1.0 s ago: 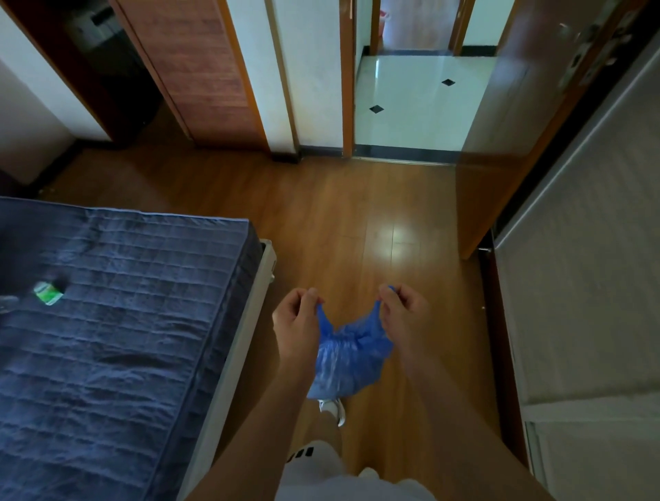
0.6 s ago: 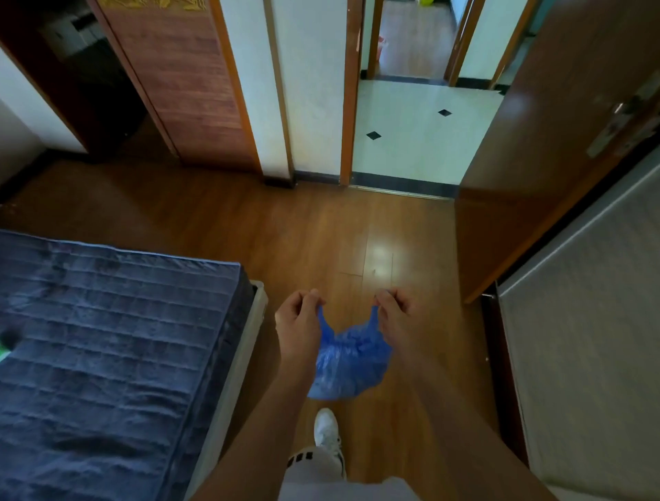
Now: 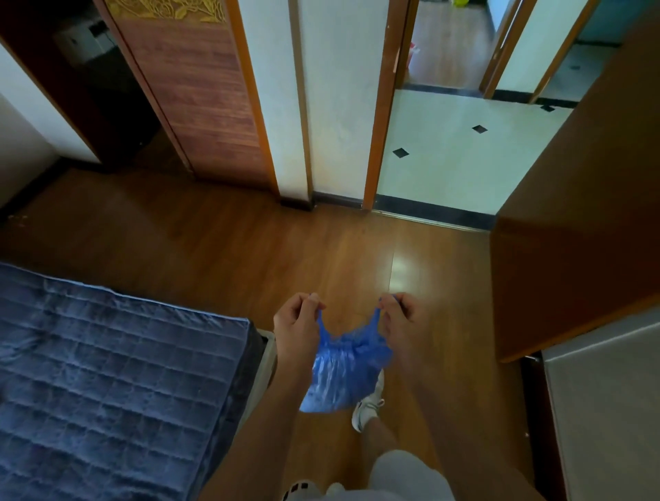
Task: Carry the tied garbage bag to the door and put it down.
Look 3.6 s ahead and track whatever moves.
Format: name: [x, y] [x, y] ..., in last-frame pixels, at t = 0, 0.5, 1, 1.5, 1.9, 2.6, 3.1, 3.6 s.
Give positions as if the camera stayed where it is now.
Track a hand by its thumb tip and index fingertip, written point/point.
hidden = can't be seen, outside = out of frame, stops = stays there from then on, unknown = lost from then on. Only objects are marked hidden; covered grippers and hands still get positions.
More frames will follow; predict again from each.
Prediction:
blue tied garbage bag: [345, 370] [360, 200] [344, 155] [314, 90] [321, 81] [328, 101] [330, 137] [328, 140]
left hand: [313, 296]/[324, 314] [327, 175]/[340, 176] [319, 124]/[329, 123] [295, 84]/[302, 84] [302, 67]/[307, 66] [315, 96]/[317, 97] [322, 130]/[323, 130] [322, 140]/[320, 132]
right hand: [381, 293]/[378, 312] [372, 172]/[371, 178] [362, 125]/[359, 132] [335, 82]/[330, 84] [337, 68]/[334, 69] [341, 95]/[341, 97] [341, 131]/[341, 136] [338, 143]/[340, 139]

